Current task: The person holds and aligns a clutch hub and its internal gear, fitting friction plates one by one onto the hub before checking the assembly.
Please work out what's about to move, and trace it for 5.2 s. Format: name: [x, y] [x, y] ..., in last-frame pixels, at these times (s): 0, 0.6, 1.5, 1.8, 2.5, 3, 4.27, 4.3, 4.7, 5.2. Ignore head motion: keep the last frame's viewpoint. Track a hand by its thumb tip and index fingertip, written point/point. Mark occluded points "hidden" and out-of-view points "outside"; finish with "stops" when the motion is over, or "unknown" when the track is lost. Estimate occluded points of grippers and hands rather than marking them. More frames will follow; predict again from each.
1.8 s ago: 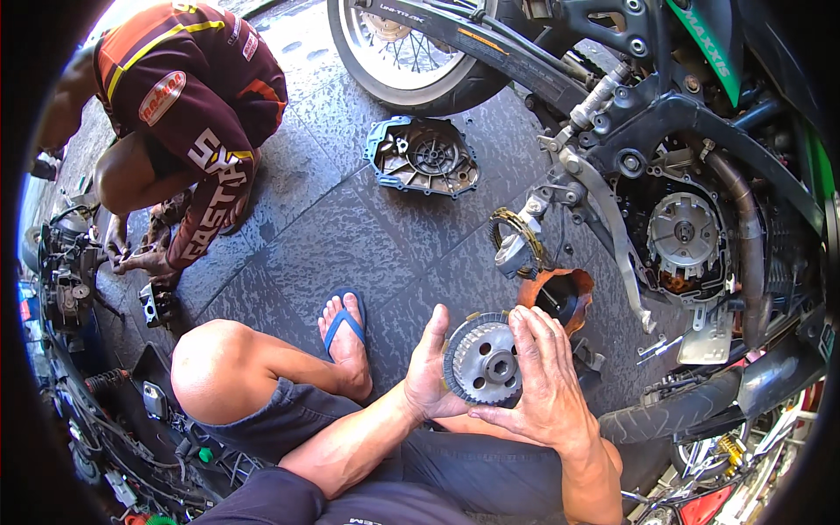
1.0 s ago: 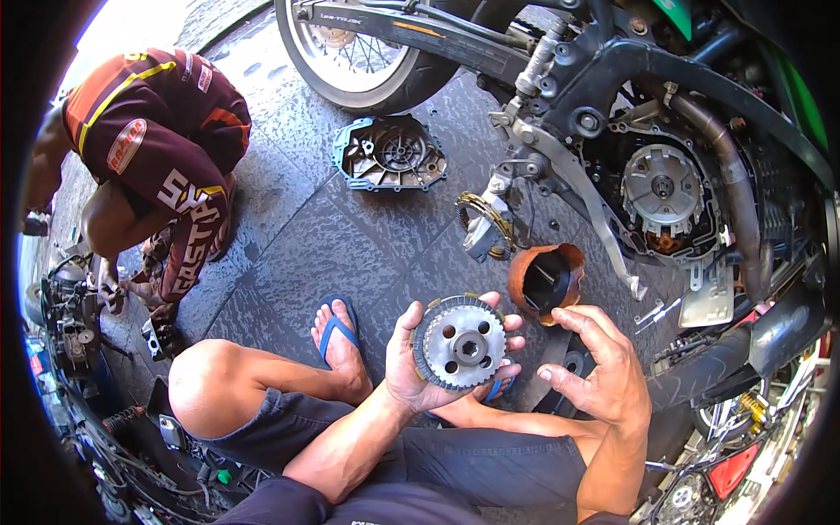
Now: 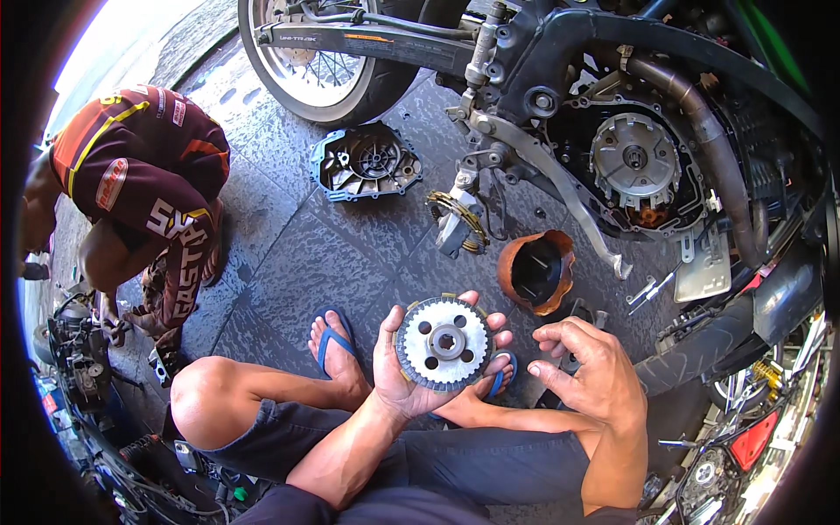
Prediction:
silver splined clutch hub: [442, 343] [440, 338] [451, 343] [445, 343] [423, 330] [454, 329] [433, 330] [429, 331] [432, 332] [438, 334]
bunch of dark steel clutch plates: hidden hidden hidden hidden hidden hidden [567, 310] [575, 307] [610, 267] [581, 251]
left hand: [396, 301]/[474, 293] [391, 301]/[467, 287] [401, 303]/[483, 295] [398, 303]/[477, 293] [399, 301]/[454, 281] [417, 296]/[475, 280] [375, 300]/[454, 277] [373, 300]/[451, 276] [376, 300]/[452, 278] [384, 300]/[459, 282]
right hand: [538, 367]/[542, 336] [577, 336]/[582, 325] [540, 353]/[547, 331] [549, 349]/[557, 329] [620, 407]/[619, 400] [528, 418]/[537, 404] [600, 316]/[595, 306] [607, 312]/[602, 303] [636, 267]/[630, 261] [624, 255]/[620, 244]

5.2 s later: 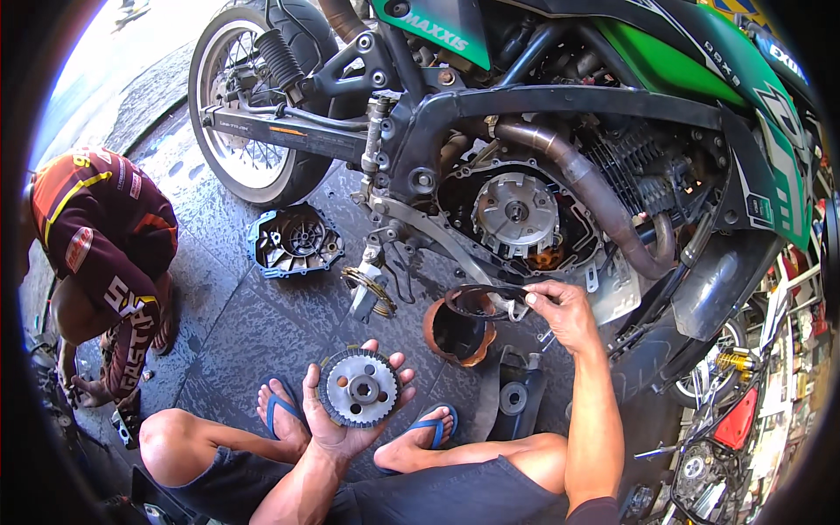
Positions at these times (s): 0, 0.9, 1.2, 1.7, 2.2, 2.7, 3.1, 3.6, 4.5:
silver splined clutch hub: [358, 387] [355, 391] [369, 395] [378, 398] [378, 399] [377, 401] [383, 404] [390, 411] [394, 414]
toothed steel clutch plate: hidden [485, 296] [501, 337] [456, 356] [439, 372] [451, 346] [387, 405] [384, 411] [389, 416]
bunch of dark steel clutch plates: [488, 302] [470, 270] [460, 270] stops
left hand: [309, 361]/[372, 342] [305, 364]/[371, 345] [318, 364]/[386, 349] [329, 367]/[398, 353] [329, 366]/[399, 352] [329, 366]/[400, 353] [330, 369]/[406, 356] [339, 375]/[397, 366] [344, 380]/[399, 374]
right hand: [528, 298]/[524, 289] [525, 297]/[524, 288] [532, 333]/[528, 330] [493, 360]/[489, 354] [479, 378]/[489, 374] [496, 362]/[499, 355] [391, 453]/[393, 441] [395, 463]/[395, 368] [401, 461]/[393, 371]

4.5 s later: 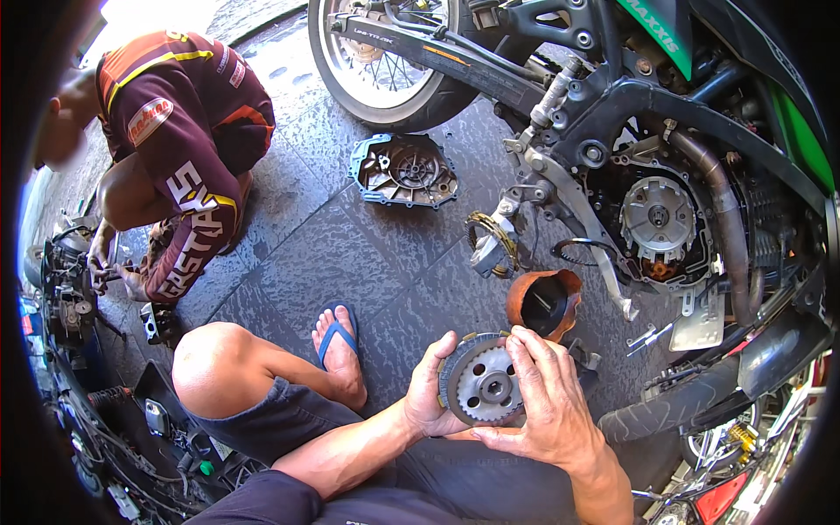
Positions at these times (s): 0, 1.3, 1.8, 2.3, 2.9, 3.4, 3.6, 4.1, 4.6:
silver splined clutch hub: [484, 381] [481, 380] [480, 380] [486, 374] [479, 366] [469, 357] [462, 354] [459, 352] [467, 360]
toothed steel clutch plate: [488, 383] [480, 380] [479, 380] [484, 372] [476, 365] [468, 356] [461, 353] [456, 351] [461, 359]
left hand: [441, 331]/[504, 340] [441, 331]/[503, 339] [448, 334]/[503, 342] [454, 327]/[513, 332] [446, 317]/[515, 325] [429, 312]/[500, 314] [419, 311]/[494, 309] [416, 309]/[490, 307] [440, 324]/[491, 326]
right hand: [478, 432]/[513, 338] [476, 429]/[513, 340] [479, 426]/[507, 337] [488, 426]/[523, 330] [513, 397]/[538, 324] [533, 302]/[540, 297] [510, 274]/[525, 269] [509, 286]/[514, 283] [475, 387]/[477, 319]

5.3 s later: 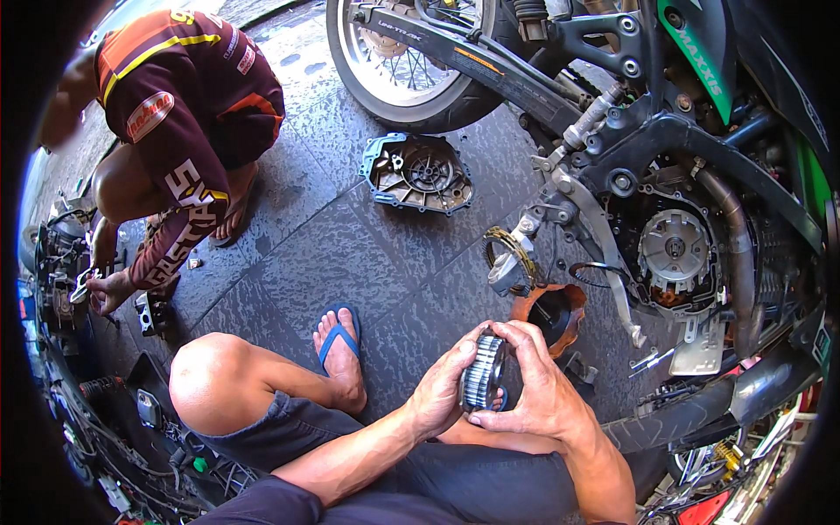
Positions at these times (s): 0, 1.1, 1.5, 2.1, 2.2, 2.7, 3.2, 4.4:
silver splined clutch hub: [487, 374] [477, 355] [478, 358] [490, 388] [492, 392] [457, 393] [455, 418] [469, 397]
toothed steel clutch plate: [476, 373] [471, 360] [472, 361] [485, 387] [488, 391] [556, 372] [532, 364] [473, 399]
left hand: [471, 339]/[494, 323] [467, 341]/[456, 319] [458, 345]/[460, 316] [457, 374]/[502, 329] [462, 380]/[508, 337] [451, 325]/[488, 360] [476, 349]/[501, 379] [441, 332]/[516, 335]
right hand: [477, 419]/[497, 322] [509, 375]/[518, 370] [507, 380]/[515, 376] [475, 439]/[505, 344] [476, 443]/[501, 346] [610, 380]/[546, 335] [578, 352]/[548, 355] [463, 453]/[504, 365]

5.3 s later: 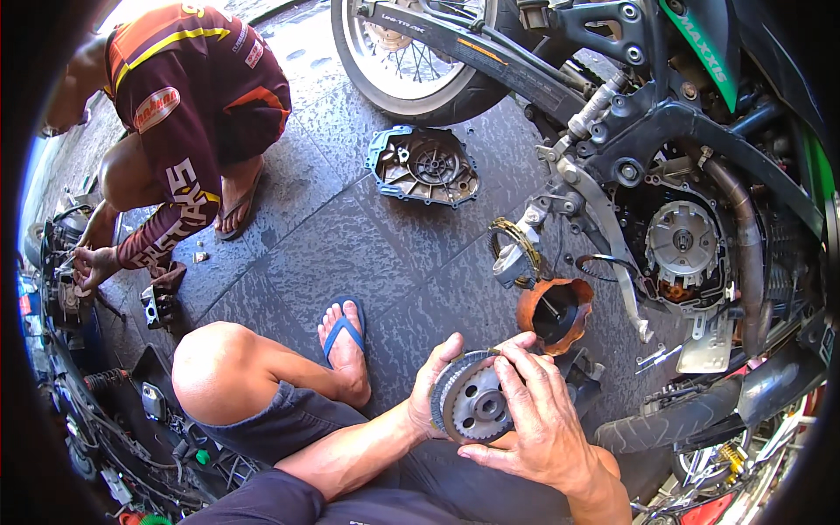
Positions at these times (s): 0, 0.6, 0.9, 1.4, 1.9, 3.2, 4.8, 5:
silver splined clutch hub: [474, 398] [480, 399] [491, 394] [488, 393] [475, 402] [474, 402] stops
left hand: [456, 327]/[530, 341] [462, 329]/[533, 340] [474, 333]/[537, 335] [471, 333]/[531, 343] [461, 335]/[532, 344] stops

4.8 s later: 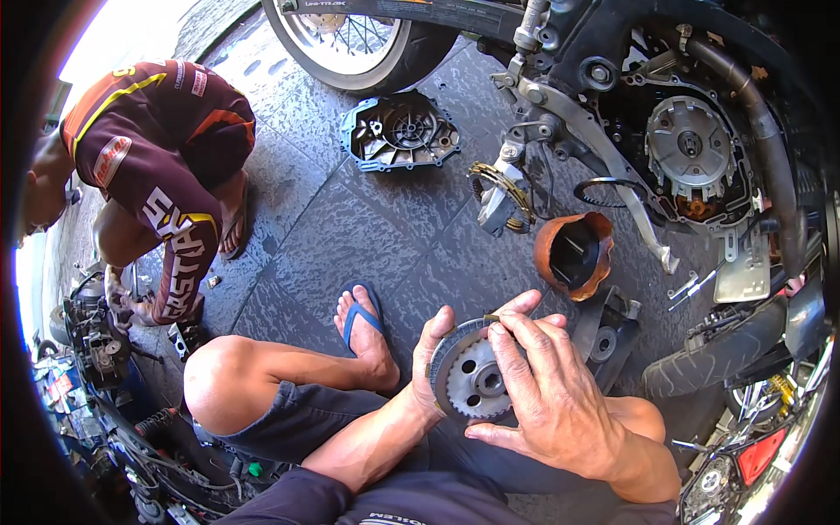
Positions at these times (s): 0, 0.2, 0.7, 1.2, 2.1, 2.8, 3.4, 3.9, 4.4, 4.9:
silver splined clutch hub: [475, 374] [476, 374] [477, 370] [469, 338] [453, 340] [461, 348] [459, 342] [465, 351] stops
toothed steel clutch plate: [479, 377] [480, 376] [474, 367] [464, 335] [450, 339] [458, 345] stops
segmented clutch friction plate: hidden hidden hidden hidden [504, 207] [543, 232] [532, 361] [472, 357] stops
left hand: [441, 301]/[536, 296] [444, 302]/[537, 298] [447, 301]/[541, 298] [421, 289]/[493, 266] [398, 279]/[494, 253] [411, 289]/[502, 270] [411, 282]/[502, 260] [410, 284]/[513, 266] stops
right hand: [479, 437]/[498, 327] [480, 435]/[498, 326] [487, 422]/[494, 327] [533, 267]/[546, 242] [534, 228]/[541, 221] [599, 223]/[590, 225] [590, 363]/[596, 347] [497, 411]/[485, 403] [555, 335]/[549, 323] [544, 344]/[537, 327]

